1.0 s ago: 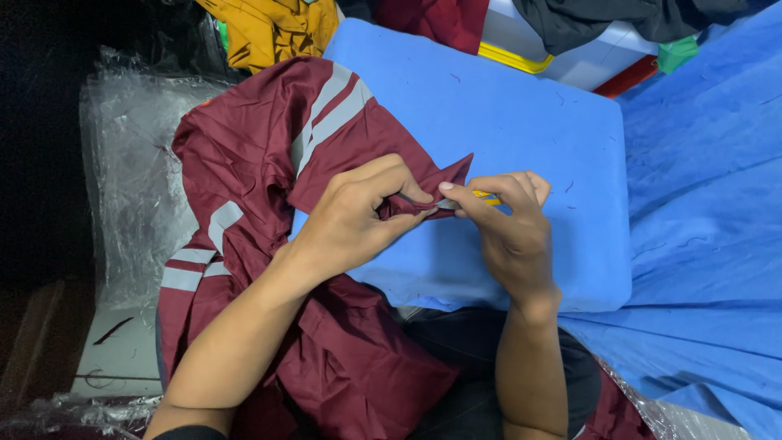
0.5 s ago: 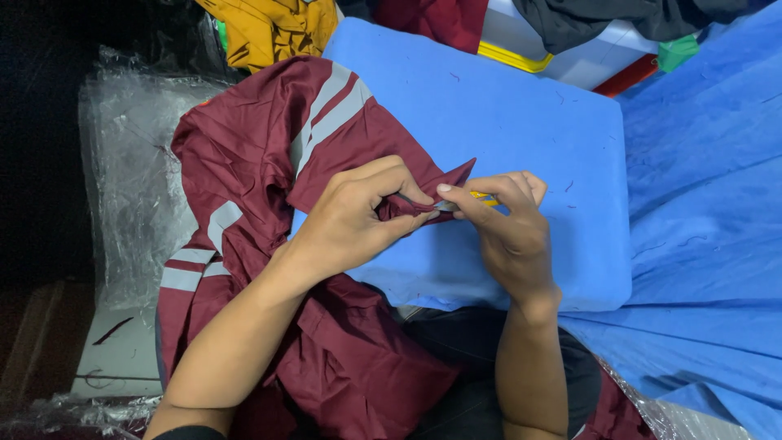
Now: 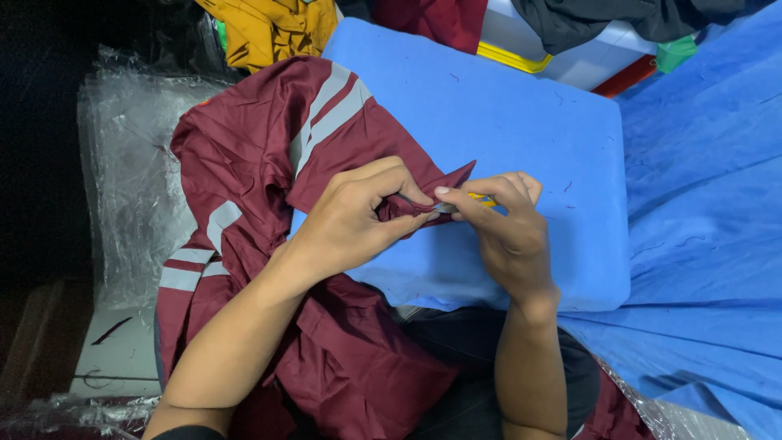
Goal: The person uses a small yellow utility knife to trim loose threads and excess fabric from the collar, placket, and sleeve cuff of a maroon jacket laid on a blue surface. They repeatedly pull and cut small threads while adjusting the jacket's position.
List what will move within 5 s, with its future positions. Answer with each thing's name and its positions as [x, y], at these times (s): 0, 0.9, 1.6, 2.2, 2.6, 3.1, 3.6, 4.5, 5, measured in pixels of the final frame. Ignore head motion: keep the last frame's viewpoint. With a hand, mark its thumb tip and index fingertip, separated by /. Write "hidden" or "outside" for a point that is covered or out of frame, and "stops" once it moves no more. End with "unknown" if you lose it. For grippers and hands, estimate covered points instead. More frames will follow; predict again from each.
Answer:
yellow thread snips: [472, 203] [474, 202] [469, 205] [467, 206] [467, 206] [465, 207] [545, 181] [586, 185] [538, 218]
left hand: [426, 214]/[424, 208] [427, 213]/[424, 210] [425, 214]/[421, 213] [427, 217]/[421, 217] [426, 216]/[421, 213] [427, 218]/[422, 215] [428, 217]/[426, 208] [426, 222]/[428, 192] [415, 197]/[424, 174]
right hand: [462, 202]/[438, 191] [463, 202]/[442, 193] [457, 203]/[434, 194] [454, 205]/[433, 193] [453, 205]/[433, 193] [454, 206]/[433, 194] [576, 161]/[552, 150] [550, 165]/[578, 153] [491, 212]/[496, 202]

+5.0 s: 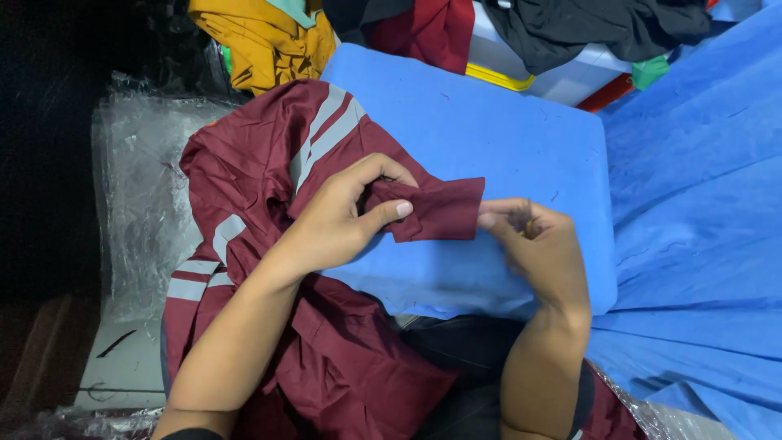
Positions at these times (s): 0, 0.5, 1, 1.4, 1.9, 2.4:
yellow thread snips: [525, 224] [507, 265] [502, 240] [504, 241] [528, 245] [513, 241]
left hand: [408, 205]/[416, 183] [432, 278]/[448, 202] [427, 229]/[414, 230] [417, 215]/[410, 218] [412, 219]/[434, 233] [390, 211]/[397, 241]
right hand: [482, 219]/[486, 210] [461, 253]/[461, 253] [451, 217]/[456, 220] [454, 215]/[460, 217] [538, 211]/[462, 209] [456, 218]/[465, 204]

